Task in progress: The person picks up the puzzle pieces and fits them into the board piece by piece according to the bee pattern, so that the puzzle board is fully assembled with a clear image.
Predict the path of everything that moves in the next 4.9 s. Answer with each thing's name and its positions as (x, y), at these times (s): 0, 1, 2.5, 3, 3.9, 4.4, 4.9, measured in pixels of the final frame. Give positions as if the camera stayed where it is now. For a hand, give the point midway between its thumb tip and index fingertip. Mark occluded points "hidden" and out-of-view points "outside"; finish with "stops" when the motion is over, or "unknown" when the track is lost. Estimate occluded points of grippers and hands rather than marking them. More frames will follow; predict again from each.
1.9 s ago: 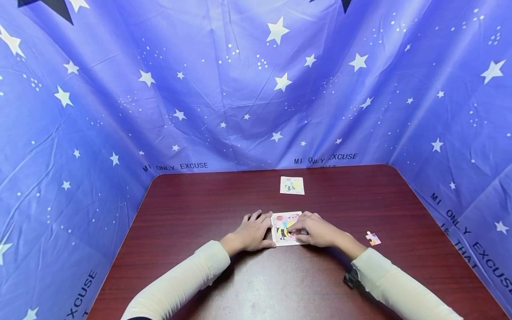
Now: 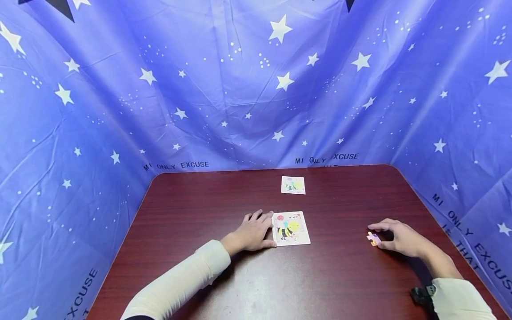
small pink and yellow jigsaw piece: (374, 239) (372, 236) (328, 229) (313, 232) (298, 235) stops
right hand: (378, 237) (374, 237) (331, 228) (314, 232) (302, 237) stops

